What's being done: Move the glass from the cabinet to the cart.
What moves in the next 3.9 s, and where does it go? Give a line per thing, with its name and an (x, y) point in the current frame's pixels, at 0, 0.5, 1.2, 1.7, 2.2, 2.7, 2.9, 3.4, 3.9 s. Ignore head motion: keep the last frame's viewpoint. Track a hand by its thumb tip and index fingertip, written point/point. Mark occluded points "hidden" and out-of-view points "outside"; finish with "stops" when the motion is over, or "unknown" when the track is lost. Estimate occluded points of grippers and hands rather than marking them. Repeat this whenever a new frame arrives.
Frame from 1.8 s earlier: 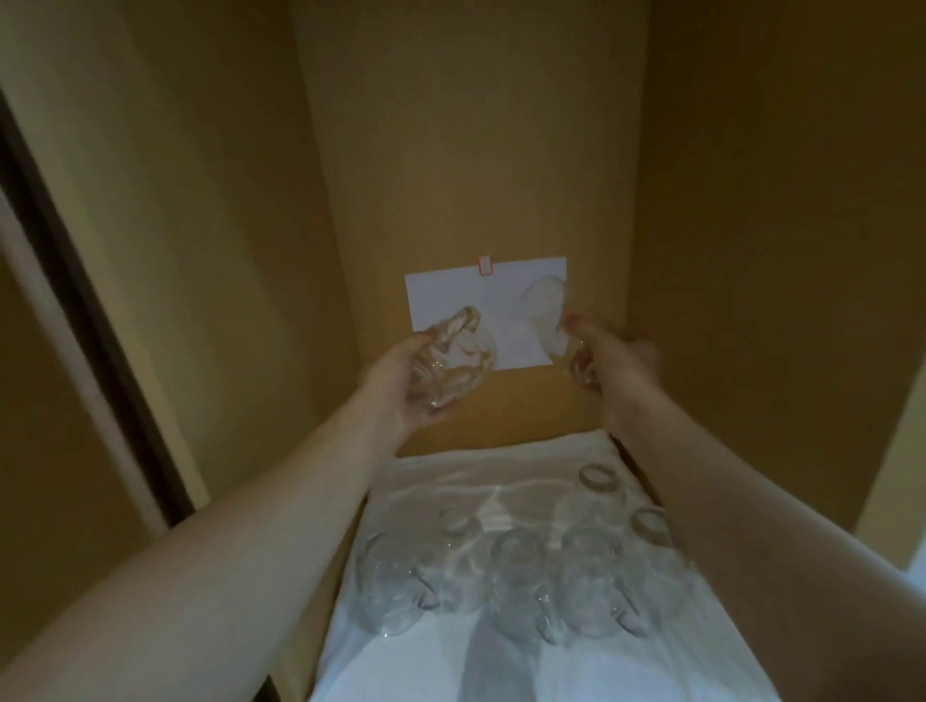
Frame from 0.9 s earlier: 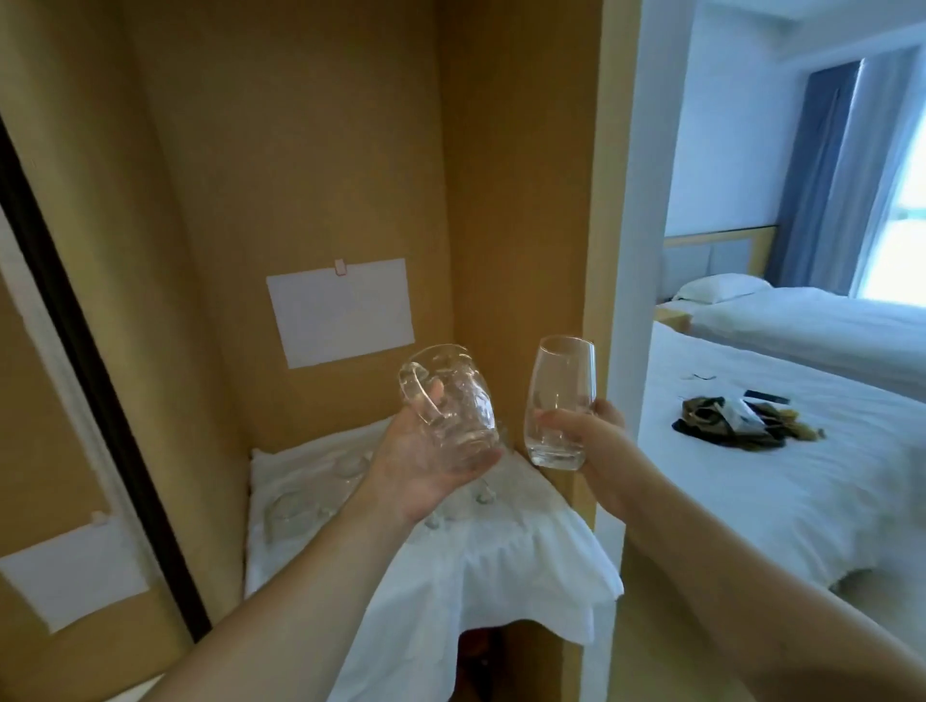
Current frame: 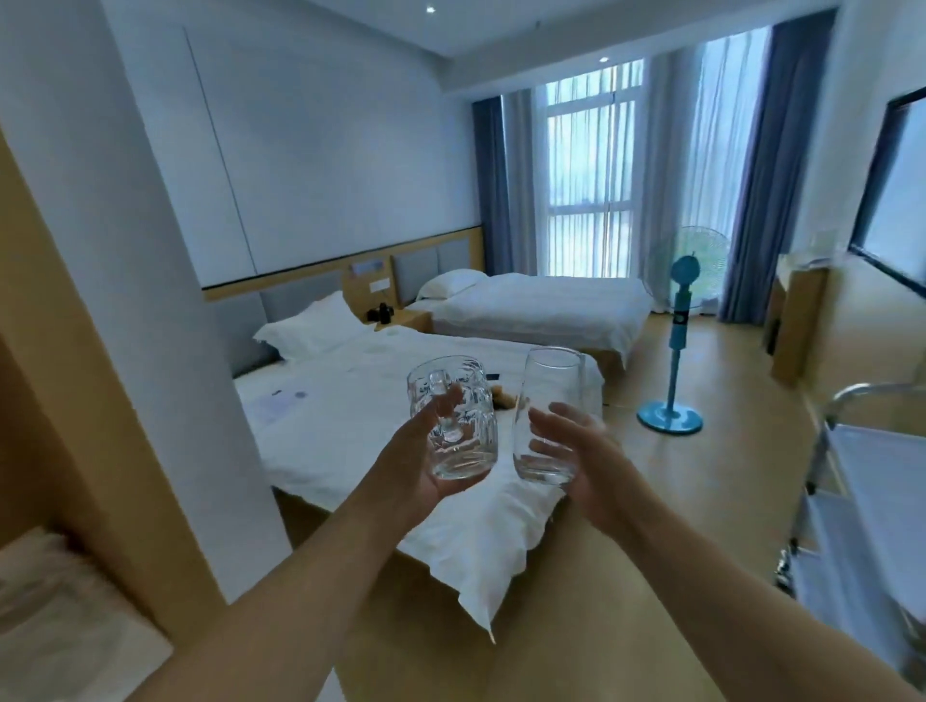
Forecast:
clear glass mug with handle: (453, 417) (590, 392) (669, 383) (706, 381) (749, 372) (785, 375) (794, 370) (795, 370) (834, 381)
tall clear drinking glass: (550, 415) (678, 413) (739, 424) (774, 410) (819, 394) (845, 398) (846, 396) (833, 404) (880, 407)
left hand: (468, 396)/(472, 404) (615, 378)/(620, 392) (681, 370)/(692, 380) (717, 370)/(729, 383) (761, 357)/(768, 377) (801, 363)/(804, 379) (808, 357)/(812, 374) (804, 356)/(811, 379) (848, 364)/(849, 391)
right hand: (530, 418)/(538, 404) (658, 405)/(673, 406) (706, 409)/(745, 429) (751, 399)/(777, 414) (798, 384)/(816, 397) (825, 385)/(845, 404) (829, 380)/(847, 402) (816, 388)/(837, 414) (869, 392)/(885, 415)

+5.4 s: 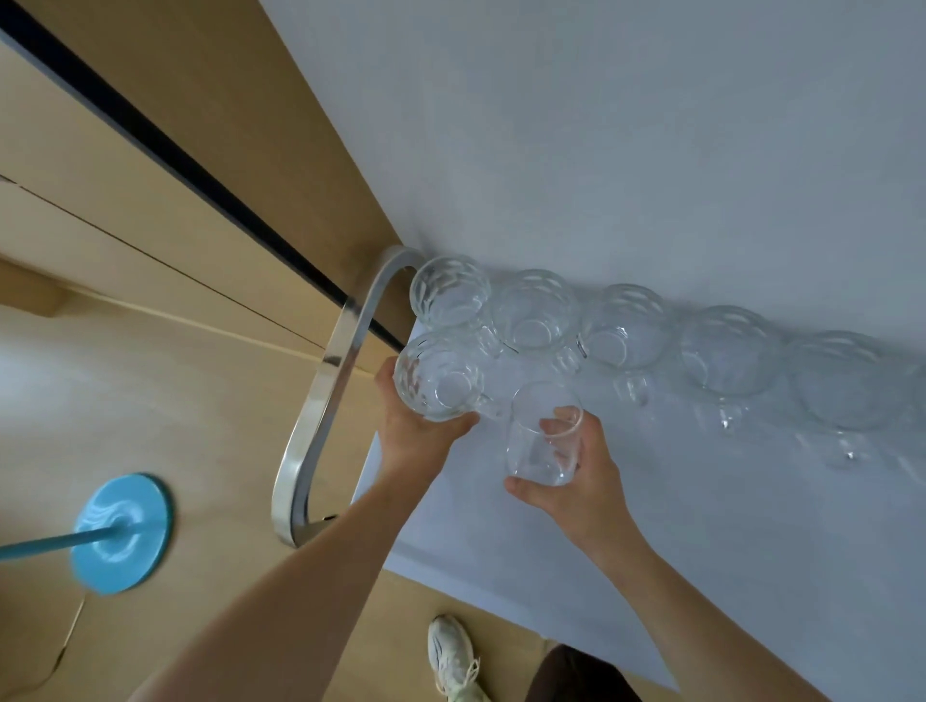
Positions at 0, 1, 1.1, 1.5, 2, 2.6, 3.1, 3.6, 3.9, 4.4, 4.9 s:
clear glass mug with handle: (441, 376) (464, 347) (464, 347) (464, 347) (464, 347) (464, 347) hidden hidden hidden hidden hidden
tall clear drinking glass: (544, 434) outside outside outside outside (601, 654) (688, 634) (725, 553) (744, 495) (755, 454) (743, 458)
left hand: (480, 422)/(422, 361) (411, 632)/(409, 568) (410, 651)/(410, 587) (440, 669)/(437, 612) (522, 632)/(520, 593) (568, 556)/(570, 537) (641, 544)/(640, 525) (673, 561)/(664, 507) stops
right hand: (504, 491)/(549, 424) outside/(492, 670) outside/(491, 700) outside (522, 682)/(571, 639) (580, 606)/(634, 581) (661, 581)/(728, 571) (691, 518)/(759, 502) (708, 465)/(775, 454) (731, 432)/(789, 426) (727, 436)/(763, 439)

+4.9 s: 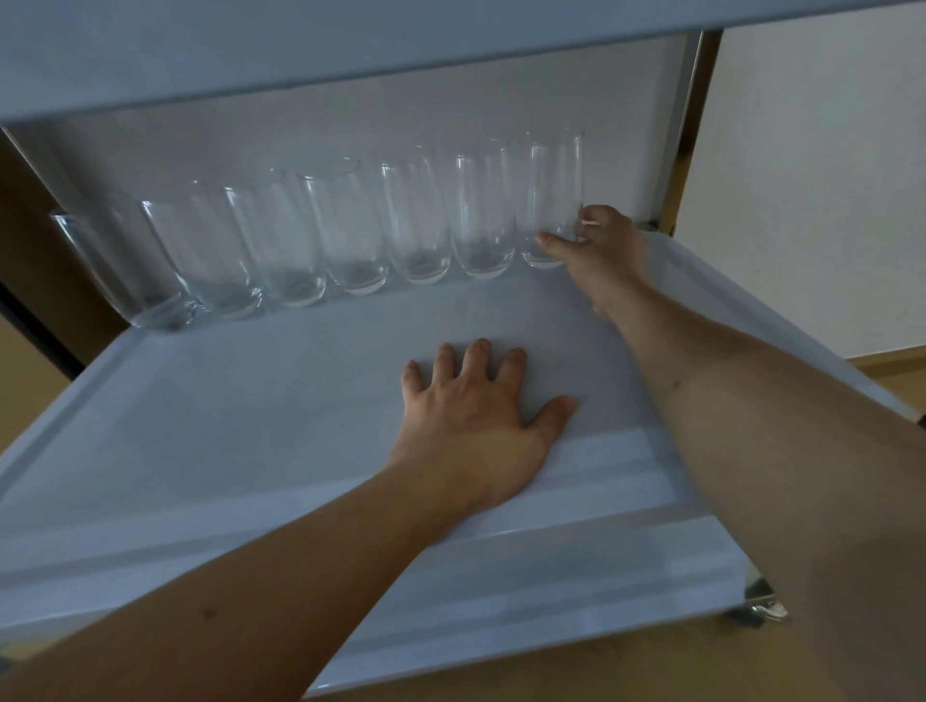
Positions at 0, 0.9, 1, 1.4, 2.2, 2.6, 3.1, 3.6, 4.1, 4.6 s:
left hand: (566, 395)/(521, 356) (569, 392)/(519, 362) (557, 388)/(513, 363) (636, 536)/(573, 441) unknown
right hand: (534, 233)/(574, 220) (597, 386)/(646, 322) (616, 414)/(657, 354) (731, 573)/(759, 435) unknown

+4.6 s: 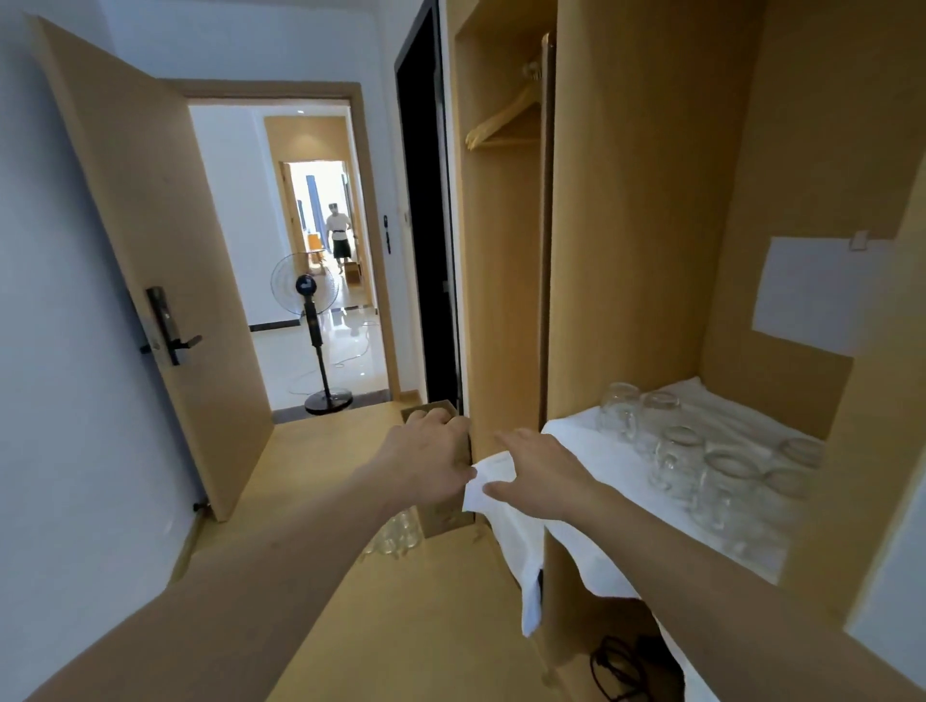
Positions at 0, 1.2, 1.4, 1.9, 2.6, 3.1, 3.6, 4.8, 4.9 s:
clear glass mug with handle: (621, 410) (621, 410) (621, 410) (621, 410) (621, 410) (615, 417) (607, 411) (647, 305) (647, 308)
tall clear drinking glass: (794, 466) (794, 466) (794, 466) (778, 439) (756, 403) (698, 367) (679, 369) (714, 328) (708, 329)
left hand: (475, 466)/(467, 419) (580, 391)/(594, 367) (626, 395)/(639, 373) (722, 410)/(743, 385) (679, 382)/(690, 364) (642, 392)/(643, 393) (618, 405)/(619, 395) (650, 307)/(668, 313) (655, 312)/(659, 312)
right hand: (478, 483)/(487, 440) (586, 409)/(617, 389) (632, 406)/(664, 390) (744, 427)/(786, 425) (719, 396)/(778, 387) (683, 375)/(731, 368) (666, 374)/(709, 370) (692, 327)/(737, 342) (680, 324)/(730, 343)

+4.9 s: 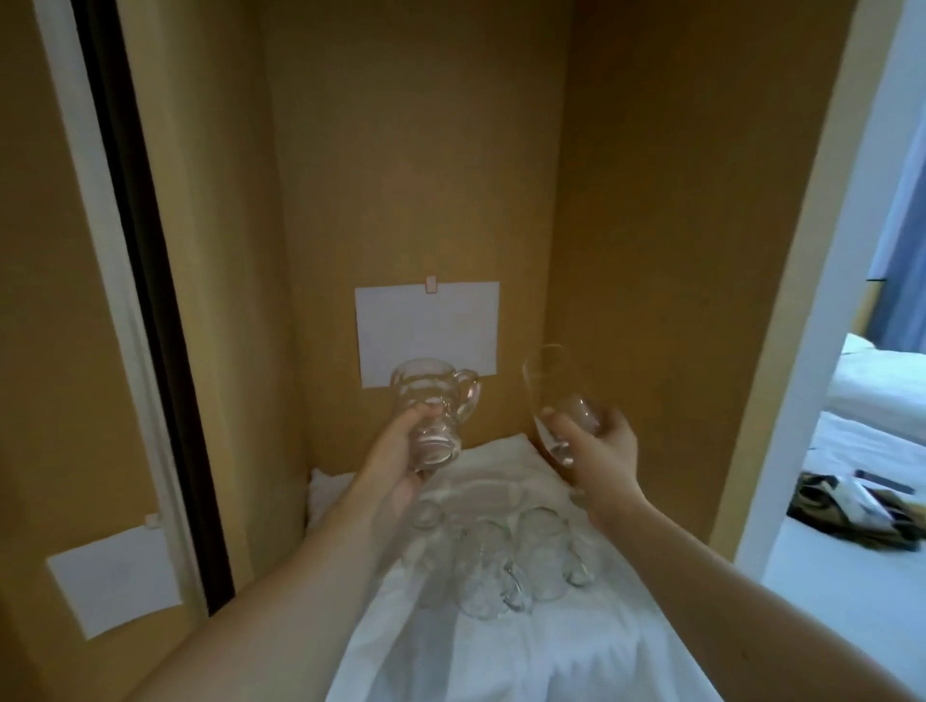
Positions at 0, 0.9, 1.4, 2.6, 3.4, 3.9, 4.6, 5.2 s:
clear glass mug with handle: (430, 411) (842, 507) outside outside outside outside outside outside
tall clear drinking glass: (561, 402) outside outside hidden hidden hidden hidden hidden
left hand: (447, 412)/(444, 410) (892, 513)/(796, 451) outside outside outside outside outside outside
right hand: (548, 411)/(575, 406) (919, 541)/outside outside unknown

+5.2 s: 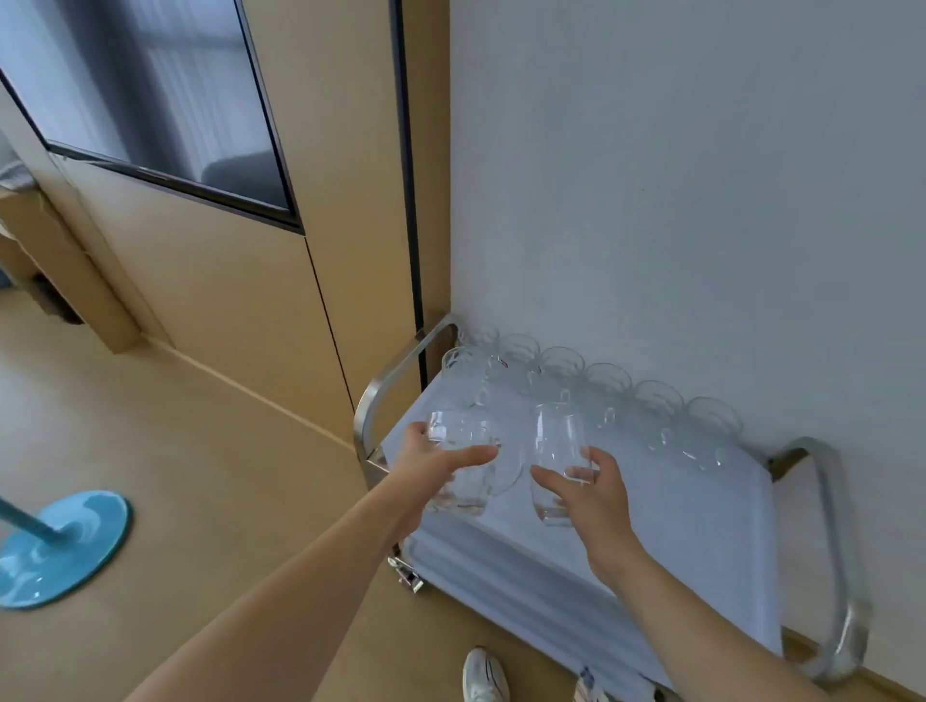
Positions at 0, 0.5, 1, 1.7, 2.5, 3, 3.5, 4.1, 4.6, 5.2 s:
clear glass mug with handle: (464, 459) (498, 419) (528, 416) (528, 398) (505, 389) (505, 391) (505, 391) (505, 391) hidden hidden
tall clear drinking glass: (558, 462) (578, 407) (593, 395) (575, 366) (549, 365) (535, 390) (549, 474) (556, 583) (519, 630) (542, 584)
left hand: (499, 444)/(443, 424) (529, 424)/(488, 380) (524, 441)/(525, 384) (516, 414)/(541, 368) (503, 408)/(510, 364) (485, 404)/(487, 367) (484, 475)/(483, 429) (497, 580)/(496, 532) (475, 623)/(477, 580) (517, 556)/(518, 530)
right hand: (534, 468)/(576, 445) (552, 405)/(591, 396) (570, 393)/(609, 388) (551, 366)/(595, 360) (525, 363)/(570, 360) (510, 391)/(555, 383) (518, 473)/(578, 462) (528, 585)/(582, 573) (495, 633)/(539, 621) (521, 586)/(557, 580)

